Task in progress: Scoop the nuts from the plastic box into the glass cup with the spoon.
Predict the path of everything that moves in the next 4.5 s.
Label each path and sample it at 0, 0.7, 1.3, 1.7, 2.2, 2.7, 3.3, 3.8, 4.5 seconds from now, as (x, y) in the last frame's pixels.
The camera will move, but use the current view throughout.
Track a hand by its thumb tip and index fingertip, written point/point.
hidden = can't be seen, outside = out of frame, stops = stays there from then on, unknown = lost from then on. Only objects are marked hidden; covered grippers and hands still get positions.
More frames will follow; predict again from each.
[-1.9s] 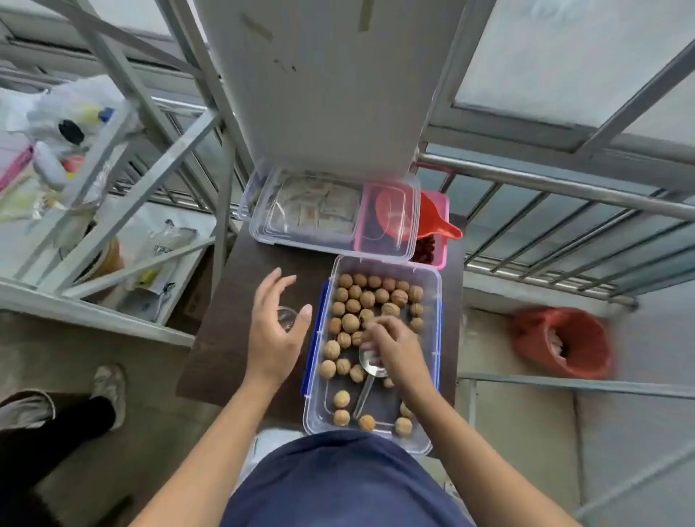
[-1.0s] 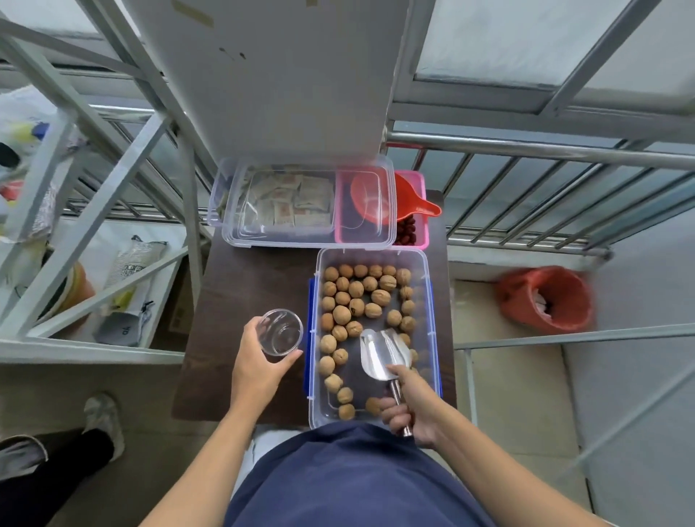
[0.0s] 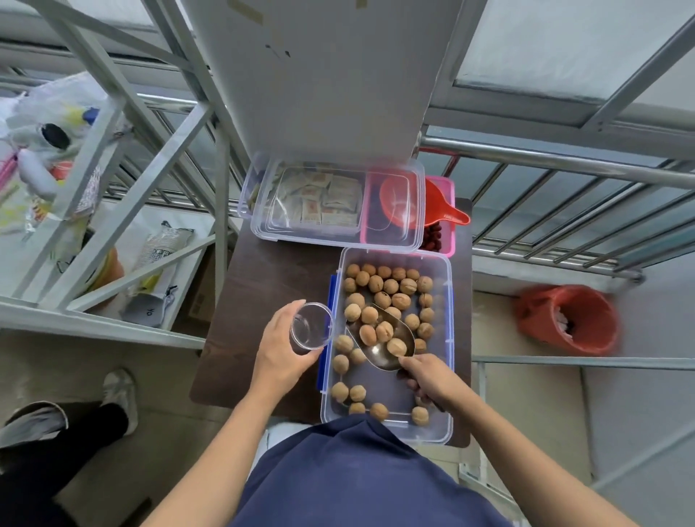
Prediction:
metal scoop: (386, 343) (369, 332) (390, 354) (386, 309) (390, 333) (364, 328) (415, 364) (405, 321) (402, 304)
right hand: (402, 359)/(400, 378) (396, 333)/(414, 357) (394, 366)/(390, 382) (388, 320)/(378, 333) (409, 354)/(411, 375) (385, 329)/(405, 349) (423, 373)/(426, 390) (401, 332)/(395, 342) (410, 324)/(403, 338)

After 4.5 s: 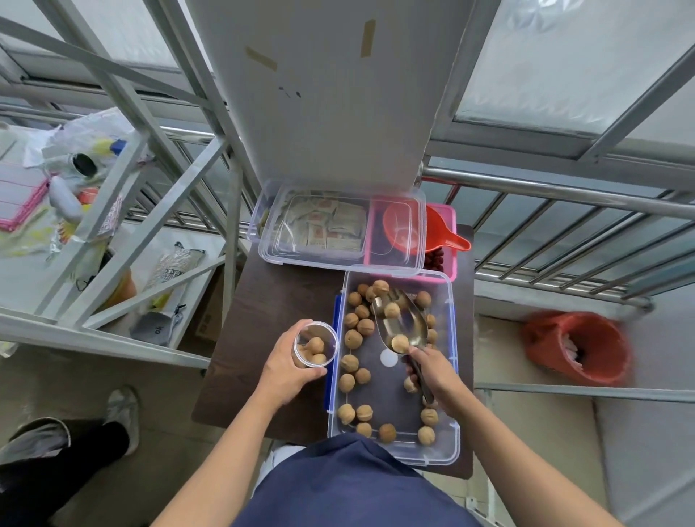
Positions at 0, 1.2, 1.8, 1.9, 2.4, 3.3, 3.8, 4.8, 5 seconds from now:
metal scoop: (403, 328) (418, 397) (373, 362) (375, 361) (380, 341) (383, 401) (392, 317) (349, 353) (344, 344)
right hand: (411, 349)/(404, 363) (441, 396)/(452, 423) (395, 385)/(396, 393) (399, 391)/(399, 396) (412, 348)/(425, 369) (386, 419)/(388, 428) (393, 333)/(382, 343) (380, 351)/(394, 369) (363, 336)/(381, 344)

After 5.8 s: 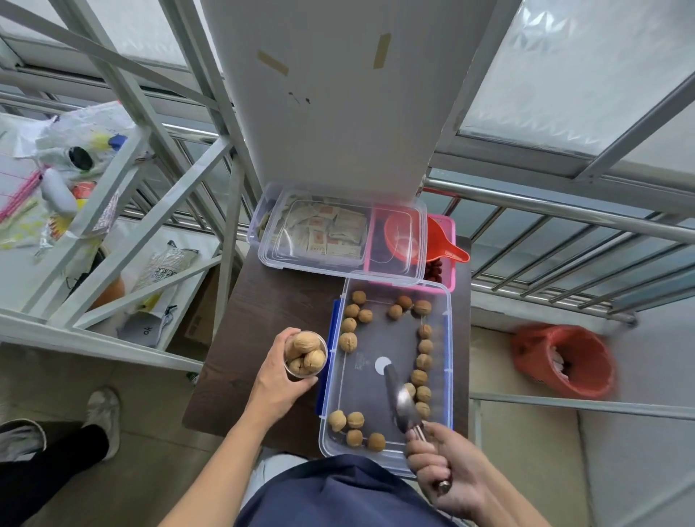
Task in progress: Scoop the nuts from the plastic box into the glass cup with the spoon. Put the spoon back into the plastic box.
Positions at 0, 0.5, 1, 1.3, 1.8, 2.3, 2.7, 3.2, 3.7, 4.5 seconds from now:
metal scoop: (403, 407) (414, 366) (403, 359) (377, 368) (331, 363) (343, 369) (342, 371) (356, 367) (400, 374) (378, 350)
clear glass cup: (305, 355) (308, 355) (303, 355) (302, 357) (295, 361) (297, 360) (299, 359) (301, 360) (309, 358) (305, 330)
left hand: (316, 381)/(302, 333) (317, 381)/(306, 333) (314, 383)/(299, 333) (314, 384)/(300, 334) (313, 381)/(300, 338) (312, 382)/(293, 330) (322, 378)/(295, 324) (314, 381)/(303, 332) (320, 375)/(311, 327) (322, 351)/(299, 310)
right hand: (414, 428)/(419, 438) (413, 384)/(401, 392) (413, 386)/(406, 402) (403, 391)/(401, 412) (360, 365)/(373, 386) (372, 376)/(385, 396) (372, 378)/(384, 400) (388, 377)/(403, 397) (420, 393)/(419, 420) (385, 414)/(388, 387)

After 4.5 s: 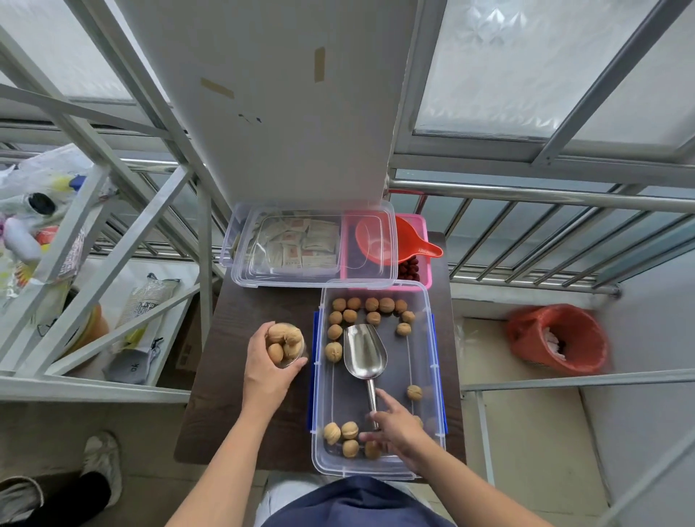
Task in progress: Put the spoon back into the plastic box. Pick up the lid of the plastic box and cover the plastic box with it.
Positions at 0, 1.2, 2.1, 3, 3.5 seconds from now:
clear plastic box lid: (315, 247) (315, 247) (319, 246) (377, 368) (376, 372)

